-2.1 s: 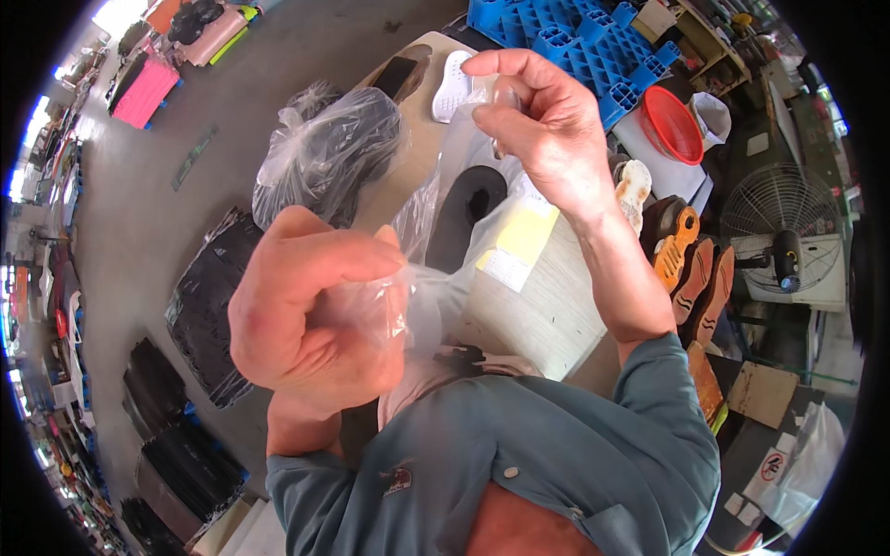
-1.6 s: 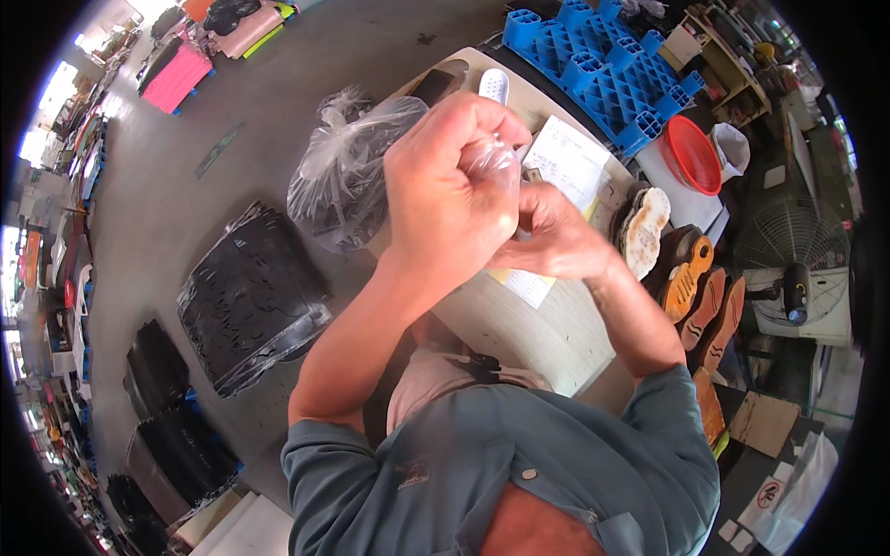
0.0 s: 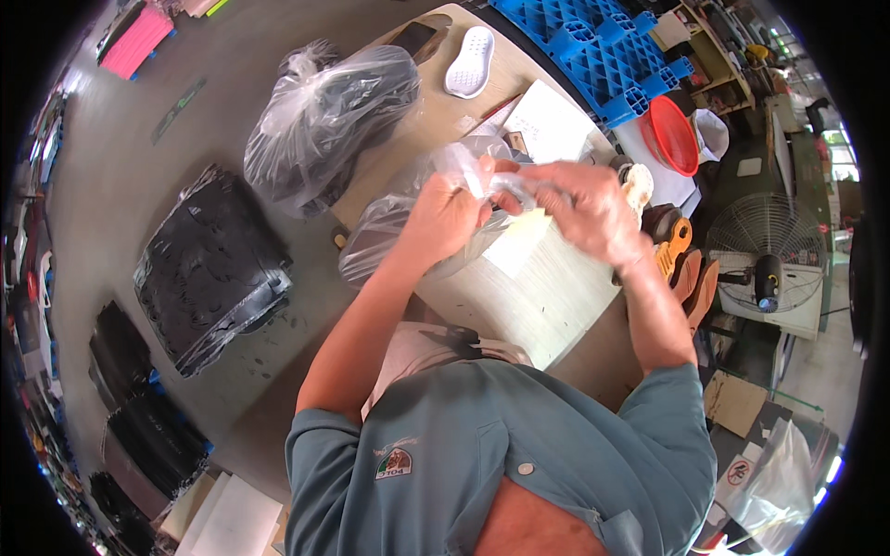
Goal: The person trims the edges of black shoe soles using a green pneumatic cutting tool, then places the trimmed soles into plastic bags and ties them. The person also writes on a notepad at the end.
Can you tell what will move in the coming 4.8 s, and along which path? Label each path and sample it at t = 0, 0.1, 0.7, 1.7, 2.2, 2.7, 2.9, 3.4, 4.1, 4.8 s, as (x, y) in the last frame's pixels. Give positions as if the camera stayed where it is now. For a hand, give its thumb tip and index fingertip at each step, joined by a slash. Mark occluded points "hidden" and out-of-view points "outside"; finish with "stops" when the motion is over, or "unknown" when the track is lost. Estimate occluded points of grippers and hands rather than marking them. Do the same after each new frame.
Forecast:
smaller clear plastic bag of black soles: (410, 222) (413, 220) (418, 209) (416, 210) (414, 223) (423, 220) (421, 224) (425, 230) (429, 237) (461, 199)
left hand: (504, 174)/(515, 181) (499, 173)/(511, 177) (468, 174)/(477, 165) (474, 220)/(462, 216) (419, 178)/(431, 171) (330, 187)/(300, 168) (289, 179)/(273, 164) (294, 190)/(282, 171) (353, 256)/(365, 240) (423, 185)/(441, 187)
right hand: (529, 189)/(516, 171) (524, 201)/(511, 182) (493, 149)/(471, 162) (474, 120)/(492, 135) (473, 154)/(452, 164) (464, 179)/(470, 204) (487, 182)/(480, 198) (497, 188)/(490, 198) (558, 182)/(545, 239) (671, 196)/(605, 250)

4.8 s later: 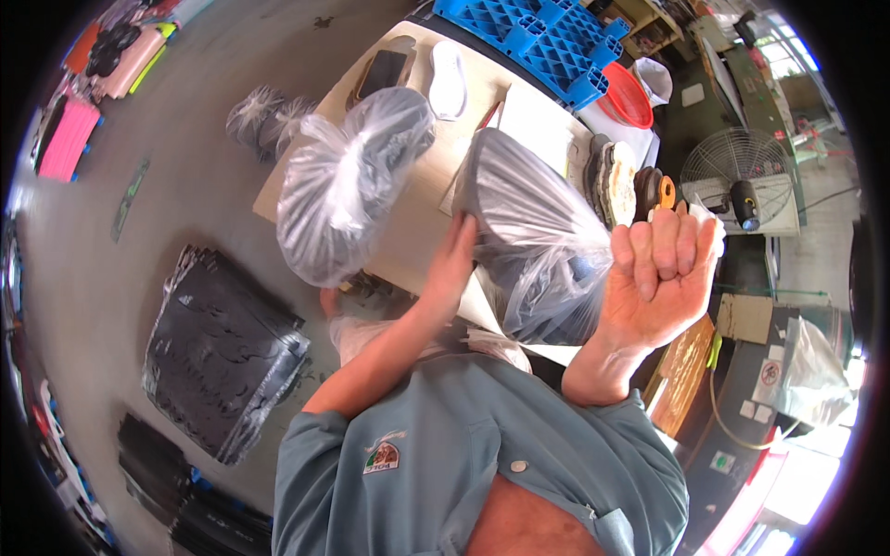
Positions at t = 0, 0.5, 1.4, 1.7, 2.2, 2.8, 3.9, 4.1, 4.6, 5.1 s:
smaller clear plastic bag of black soles: (535, 239) (400, 181) (439, 197) (429, 194) (431, 197) (417, 192) (420, 194) (426, 179) (431, 206) (425, 205)
larger clear plastic bag of black soles: (350, 185) (371, 177) (370, 185) (353, 180) (353, 179) (367, 177) (356, 192) (355, 186) (359, 180) (358, 178)
left hand: (472, 226)/(475, 219) (350, 218)/(330, 138) (350, 95)/(365, 110) (389, 133)/(408, 151) (398, 168)/(398, 108) (425, 189)/(431, 183) (416, 172)/(421, 188) (396, 192)/(412, 185) (398, 192)/(401, 187) (387, 194)/(395, 186)
right hand: (716, 225)/(684, 271) (447, 192)/(435, 205) (374, 233)/(366, 218) (385, 184)/(377, 182) (400, 169)/(396, 164) (390, 163)/(389, 166) (413, 203)/(418, 191) (369, 231)/(381, 193) (424, 173)/(412, 158) (413, 184)/(405, 172)

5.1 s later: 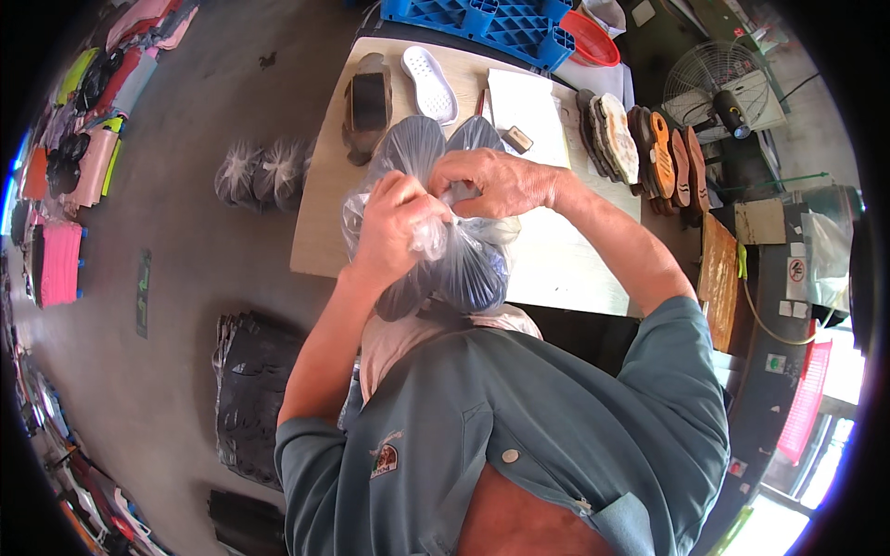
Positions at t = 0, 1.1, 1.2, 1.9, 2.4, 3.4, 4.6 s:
smaller clear plastic bag of black soles: (474, 225) (475, 204) (478, 205) (475, 218) (475, 213) (476, 216) (476, 222)
left hand: (435, 226)/(443, 218) (435, 204)/(443, 214) (437, 207)/(442, 205) (443, 218)/(448, 211) (447, 215)/(450, 213) (430, 217)/(428, 203) (429, 212)/(428, 199)
right hand: (456, 209)/(444, 200) (484, 228)/(500, 222) (476, 231)/(487, 222) (473, 217)/(432, 192) (470, 223)/(469, 218) (446, 225)/(440, 206) (448, 216)/(449, 202)

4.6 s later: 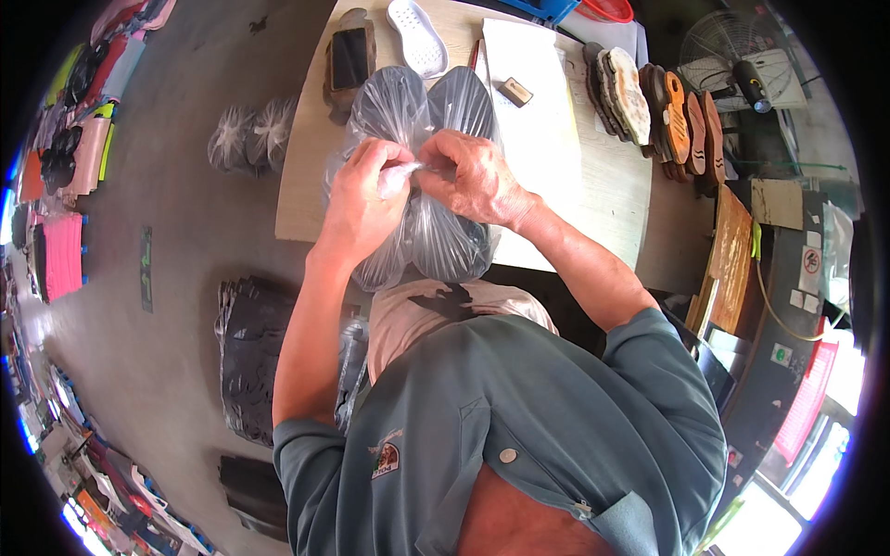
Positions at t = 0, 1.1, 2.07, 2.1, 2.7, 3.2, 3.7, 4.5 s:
smaller clear plastic bag of black soles: (458, 183) (457, 188) (460, 186) (457, 183) (472, 168) (459, 169) (303, 225) (175, 188)
larger clear plastic bag of black soles: (380, 178) (380, 175) (390, 175) (391, 177) (429, 185) (432, 185) (346, 209) (201, 218)
left hand: (404, 173)/(402, 160) (414, 169)/(396, 156) (358, 221)/(334, 196) (352, 222)/(329, 200) (371, 233)/(370, 228) (370, 233)/(380, 237) (310, 239)/(348, 235) (193, 260)/(213, 248)
right hand: (426, 178)/(427, 161) (420, 154)/(411, 159) (426, 189)/(428, 166) (426, 194)/(425, 166) (453, 197)/(438, 175) (427, 194)/(431, 176) (281, 258)/(280, 243) (175, 234)/(168, 228)

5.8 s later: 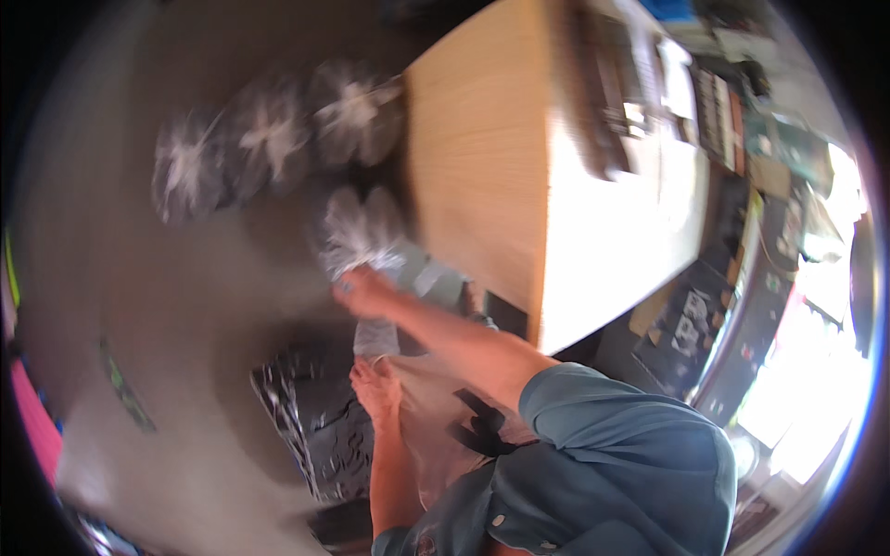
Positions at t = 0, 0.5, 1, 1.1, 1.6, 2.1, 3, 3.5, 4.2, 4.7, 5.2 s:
white paper notepad: (682, 100) (682, 100) (682, 100) (682, 100) (682, 100) (682, 100) (682, 100) (682, 100) (682, 100) (660, 103) (717, 127)
red pencil: (658, 85) (658, 85) (658, 85) (658, 85) (658, 85) (658, 85) (641, 75) (644, 68) (650, 72) stops
left hand: (386, 363)/(357, 355) (413, 328)/(414, 312) (624, 167)/(629, 135) (620, 171)/(629, 139) (624, 169)/(628, 141) (626, 165)/(632, 140) (627, 174)/(634, 146) (626, 175)/(633, 148) (625, 174)/(632, 148) (614, 181)/(621, 147) (672, 117)/(670, 86)
right hand: (345, 293)/(345, 283) (530, 372)/(524, 359) (682, 172)/(692, 158) (679, 149)/(692, 134) (660, 155)/(675, 143) (675, 196)/(678, 184) (629, 100)/(631, 104) (632, 78)/(628, 77) (665, 86)/(668, 81) (658, 56)/(654, 40) (720, 132)/(726, 130)

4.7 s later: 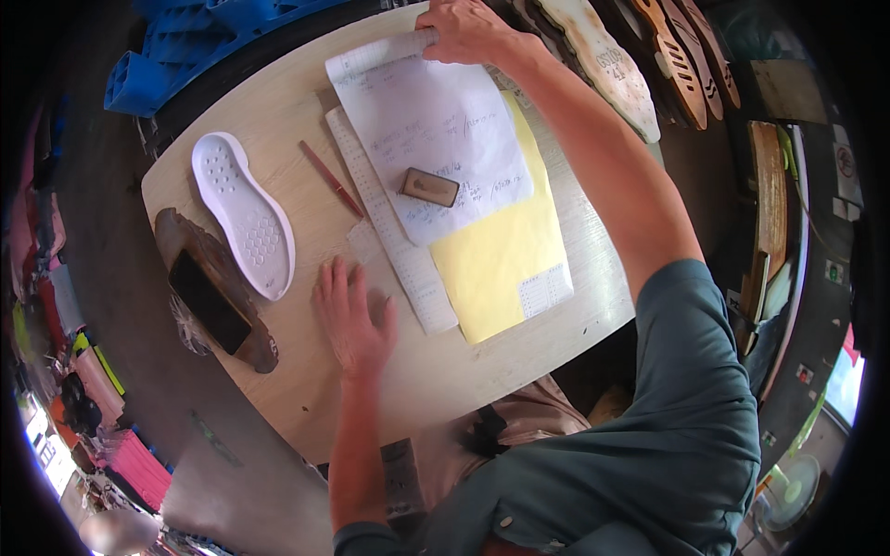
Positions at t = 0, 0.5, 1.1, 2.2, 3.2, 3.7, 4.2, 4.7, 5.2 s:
white paper notepad: (428, 136) (430, 170) (442, 208) (450, 205) (455, 205) (478, 216) (451, 224) (453, 219) (449, 232)
red pencil: (331, 178) (331, 178) (331, 178) (331, 178) (331, 178) (331, 178) (331, 178) (280, 144) (223, 202)
red and black pen: hidden hidden hidden (394, 114) (382, 63) (231, 207) stops
slim grey pen: hidden hidden hidden (400, 144) (395, 63) (246, 196) (283, 129) (266, 112) (234, 106)
left hand: (387, 300)/(359, 270) (388, 190)/(352, 149) (372, 190)/(377, 183) (401, 207)/(393, 188) (425, 202)/(415, 167) (408, 191)/(423, 165) (433, 187)/(438, 152) (437, 187)/(436, 155) (427, 178)/(421, 148)
right hand: (425, 43)/(408, 25) (487, 144)/(484, 134) (420, 91)/(414, 72) (434, 128)/(433, 107) (432, 82)/(441, 81) (249, 214)/(271, 224) (302, 140)/(327, 133) (282, 130)/(300, 128) (232, 129)/(258, 124)

